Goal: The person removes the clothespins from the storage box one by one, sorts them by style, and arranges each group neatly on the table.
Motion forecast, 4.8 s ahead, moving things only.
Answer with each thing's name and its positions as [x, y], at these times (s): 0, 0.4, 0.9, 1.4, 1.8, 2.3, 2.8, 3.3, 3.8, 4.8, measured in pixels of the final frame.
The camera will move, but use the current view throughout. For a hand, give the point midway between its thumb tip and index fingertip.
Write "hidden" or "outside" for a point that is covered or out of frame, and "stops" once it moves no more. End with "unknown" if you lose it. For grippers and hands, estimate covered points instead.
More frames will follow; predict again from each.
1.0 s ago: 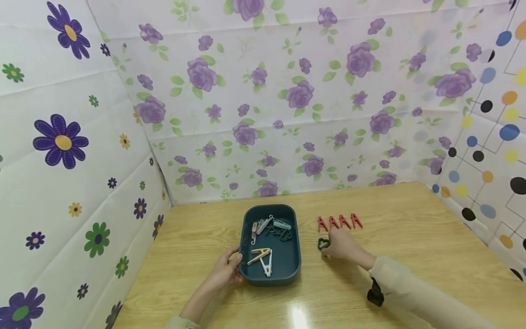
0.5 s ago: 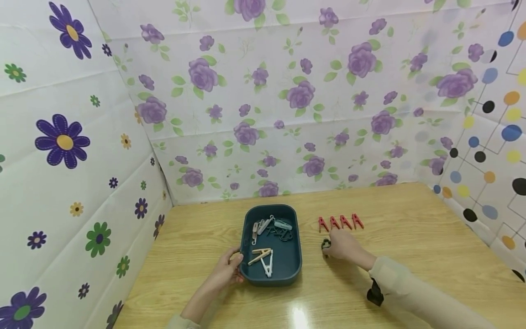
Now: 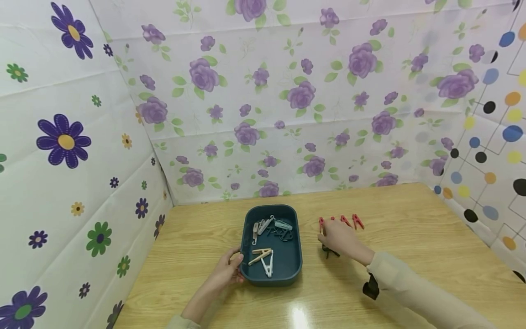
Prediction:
right hand: [318, 236] [301, 229] [289, 230] [279, 233] [279, 237] [278, 242] [274, 242] [276, 236] [277, 243] [278, 234]

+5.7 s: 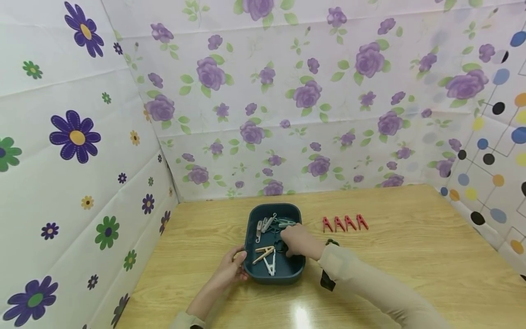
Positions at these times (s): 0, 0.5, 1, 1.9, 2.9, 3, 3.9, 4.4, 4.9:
dark green plant clip: [281, 246] [280, 229] [314, 221] [349, 242] hidden hidden [351, 243] stops
right hand: [284, 248] [282, 231] [314, 229] [345, 248] [331, 236] [323, 232] [281, 233] [271, 237] [277, 242]

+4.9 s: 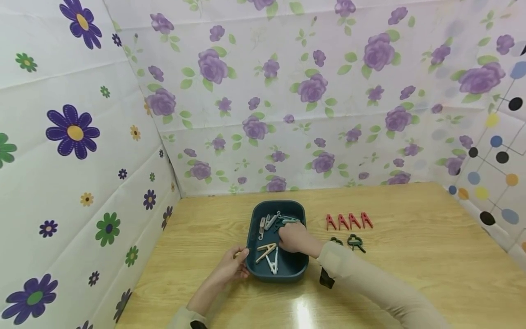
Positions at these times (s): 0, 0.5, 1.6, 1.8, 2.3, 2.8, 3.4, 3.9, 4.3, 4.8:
dark green plant clip: [279, 229] [280, 233] [277, 237] [278, 234] [278, 225] [284, 221] [299, 216] [313, 218] [324, 220] [337, 223]
right hand: [279, 239] [285, 235] [280, 240] [278, 236] [279, 227] [285, 224] [301, 219] [313, 222] [324, 223] [336, 228]

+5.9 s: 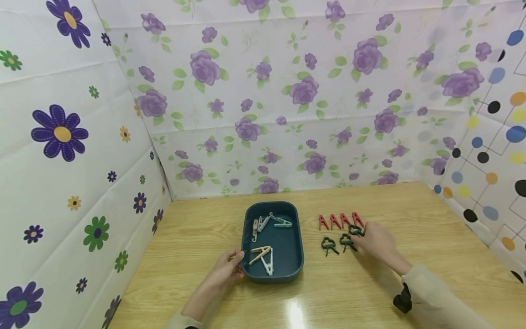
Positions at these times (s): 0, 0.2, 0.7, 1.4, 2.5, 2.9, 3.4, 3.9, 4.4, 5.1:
dark green plant clip: [356, 230] [361, 234] [364, 237] stops
right hand: [352, 238] [357, 240] [359, 244] [361, 238] [317, 228] [301, 225] [287, 227] [270, 254] [272, 262] [275, 258]

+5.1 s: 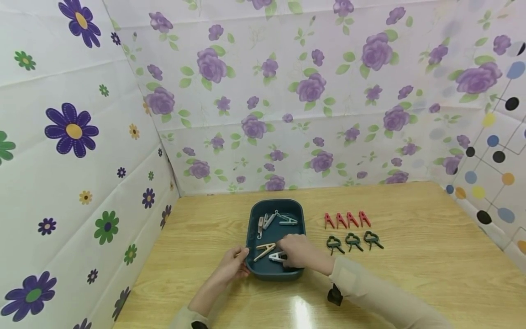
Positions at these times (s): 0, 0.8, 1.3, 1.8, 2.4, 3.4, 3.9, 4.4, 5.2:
large white clothespin: [277, 258] [277, 240] [288, 237] [302, 234] [319, 238] [330, 264] [337, 266] [337, 270] [338, 277]
right hand: [279, 256] [277, 241] [286, 239] [300, 237] [315, 240] [327, 260] [332, 262] [332, 259] [313, 238]

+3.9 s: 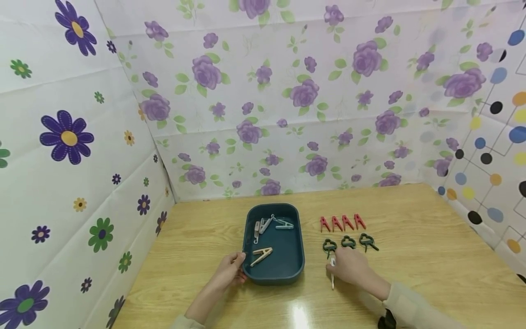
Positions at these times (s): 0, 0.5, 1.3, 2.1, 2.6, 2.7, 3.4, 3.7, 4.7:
large white clothespin: [333, 269] [333, 272] [334, 279] [334, 279] hidden hidden hidden hidden hidden
large peach clothespin: [262, 254] [262, 254] [262, 254] [262, 254] [262, 254] [262, 254] [261, 258] [267, 263] [270, 267]
right hand: [328, 265] [328, 262] [309, 241] [288, 241] [276, 247] [273, 248] [263, 257] [267, 261] [265, 261]

